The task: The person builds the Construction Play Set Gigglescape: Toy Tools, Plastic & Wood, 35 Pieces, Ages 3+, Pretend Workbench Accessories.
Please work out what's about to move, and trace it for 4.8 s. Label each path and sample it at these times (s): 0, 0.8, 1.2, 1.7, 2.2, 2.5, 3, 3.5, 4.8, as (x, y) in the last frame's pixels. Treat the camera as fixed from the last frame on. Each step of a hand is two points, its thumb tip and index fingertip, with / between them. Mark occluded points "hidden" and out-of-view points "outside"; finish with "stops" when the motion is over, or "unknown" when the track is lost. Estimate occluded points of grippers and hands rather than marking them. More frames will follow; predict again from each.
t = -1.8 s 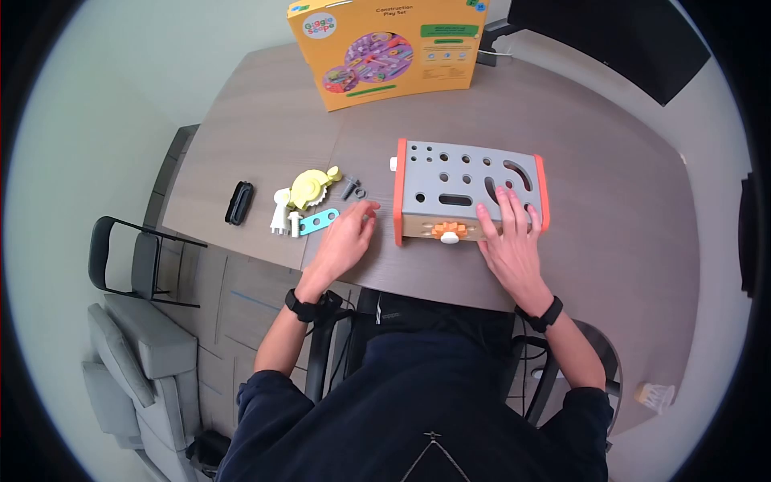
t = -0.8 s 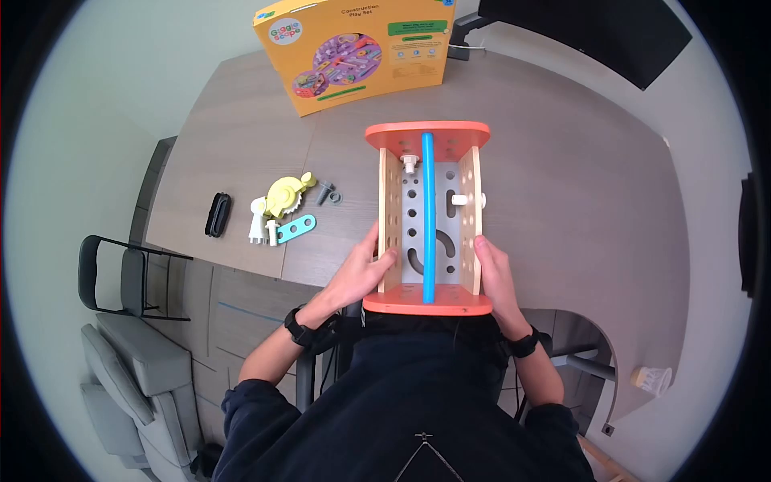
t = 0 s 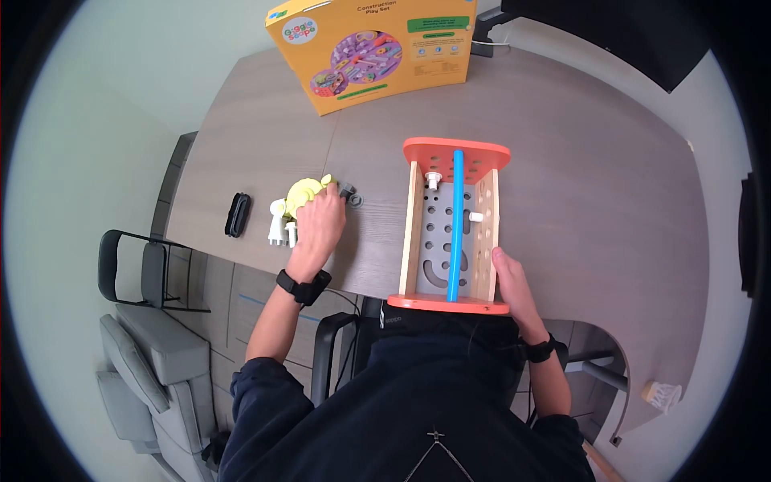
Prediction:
gray toy bolt: (347, 192) (470, 253) (485, 256) (516, 256) (504, 260) (497, 260) (490, 261) stops
small gray toy nut: (355, 200) (355, 200) (355, 200) (361, 197) (419, 226) (457, 246) (468, 250) (480, 255) (476, 255)
left hand: (344, 199)/(333, 196) (454, 262)/(448, 243) (426, 237)/(418, 219) (358, 202)/(354, 193) (433, 246)/(442, 233) (447, 252)/(452, 239) (474, 262)/(475, 247) stops
right hand: (496, 249)/(484, 262) (492, 258)/(488, 243) (502, 263)/(498, 246) (527, 265)/(527, 251) (513, 268)/(514, 256) (508, 266)/(508, 254) (502, 266)/(502, 253) (501, 267)/(502, 254) (501, 260)/(497, 255)

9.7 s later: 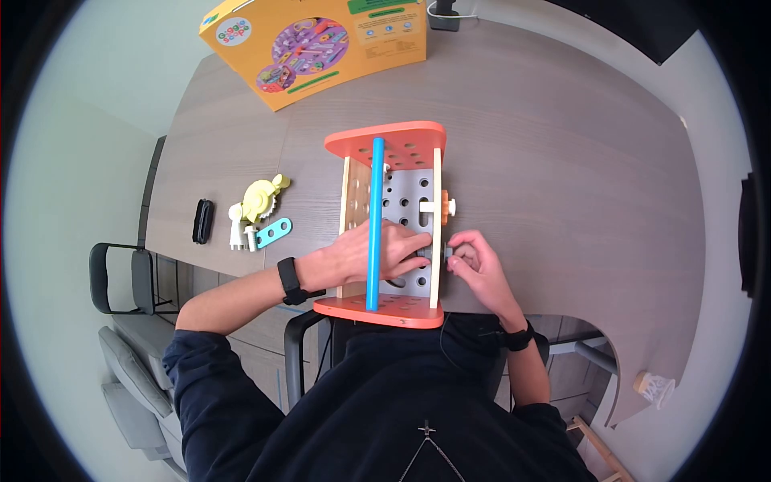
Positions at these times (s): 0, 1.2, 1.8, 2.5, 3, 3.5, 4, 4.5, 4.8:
wooden toy toolbox workbench with orange ends: (388, 225) (388, 225) (388, 225) (388, 225) (388, 225) (386, 218) (379, 174) (392, 185) (388, 198)
gray toy bolt: (448, 252) (445, 252) (445, 253) hidden hidden (441, 261) (435, 212) (417, 238) (407, 249)
left hand: (424, 262)/(415, 246) (423, 264)/(422, 243) (423, 265)/(423, 245) (424, 264)/(423, 243) (422, 263)/(421, 241) (412, 247)/(406, 226) (292, 199)/(294, 163) (329, 253)/(327, 215) (284, 247)/(280, 215)
right hand: (455, 251)/(451, 248) (447, 248)/(446, 255) (447, 244)/(451, 250) (444, 241)/(446, 250) (443, 244)/(443, 247) (424, 271)/(441, 225) (442, 245)/(433, 190) (431, 245)/(399, 233) (427, 248)/(397, 241)

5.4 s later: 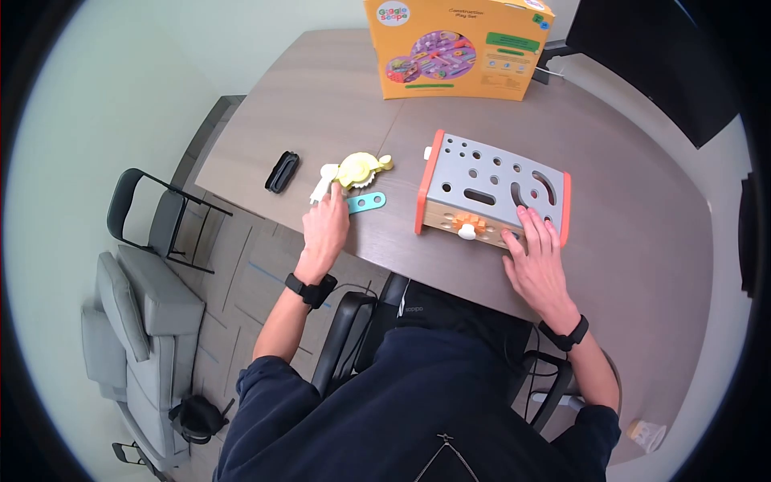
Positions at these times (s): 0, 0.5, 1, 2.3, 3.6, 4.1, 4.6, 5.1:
white toy bolt: (410, 193) (513, 186) (562, 212) (558, 212) (552, 214) (553, 211) (553, 213) (551, 219)
left hand: (343, 204)/(335, 191) (512, 199)/(505, 174) (556, 222)/(549, 200) (559, 227)/(561, 190) (552, 227)/(559, 192) (553, 232)/(561, 186) (548, 231)/(559, 191) (547, 229)/(560, 187)
right hand: (511, 256)/(505, 231) (579, 230)/(573, 210) (579, 228)/(570, 211) (551, 212)/(564, 202) (559, 211)/(569, 209) stops

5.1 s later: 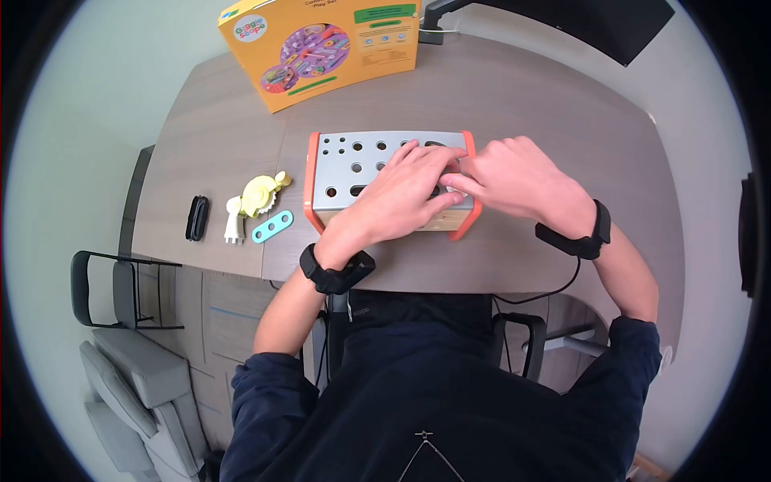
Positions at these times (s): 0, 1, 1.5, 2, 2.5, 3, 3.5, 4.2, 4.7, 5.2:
yellow toy circular saw with white mount: (260, 194) (260, 194) (260, 194) (260, 194) (260, 194) (260, 194) (260, 194) (258, 191) (254, 99) (327, 131)
left hand: (453, 200)/(457, 150) (448, 201)/(457, 133) (449, 200)/(459, 134) (444, 196)/(458, 135) (444, 193)/(458, 135) (458, 212)/(467, 146) (464, 203)/(476, 150) (247, 220)/(230, 199) (297, 117)/(299, 103) (343, 135)/(318, 89)
right hand: (459, 182)/(472, 167) (457, 177)/(467, 166) (462, 183)/(467, 167) (466, 190)/(472, 174) (465, 187)/(470, 170) (455, 191)/(465, 179) (458, 185)/(472, 179) (454, 183)/(474, 178) (402, 98)/(434, 107) (275, 76)/(303, 105)

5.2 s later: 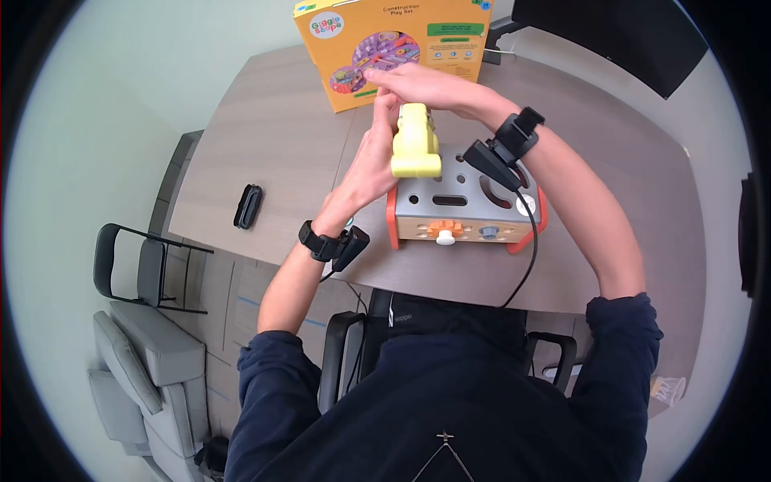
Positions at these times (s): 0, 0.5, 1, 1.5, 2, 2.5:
yellow toy circular saw with white mount: (414, 139) (413, 158) stops
teal three-hole strip: (349, 223) (349, 223) (349, 223) (349, 223) (336, 216) (407, 196)
left hand: (426, 144)/(404, 96) (425, 145)/(403, 105) (430, 158)/(398, 115) (383, 164)/(368, 112) (330, 227)/(320, 202) (394, 204)/(387, 153)
right hand: (365, 77)/(386, 110) (365, 100)/(381, 138) (372, 104)/(387, 135) (395, 83)/(397, 95) (466, 190)/(468, 193) (438, 223)/(444, 190)

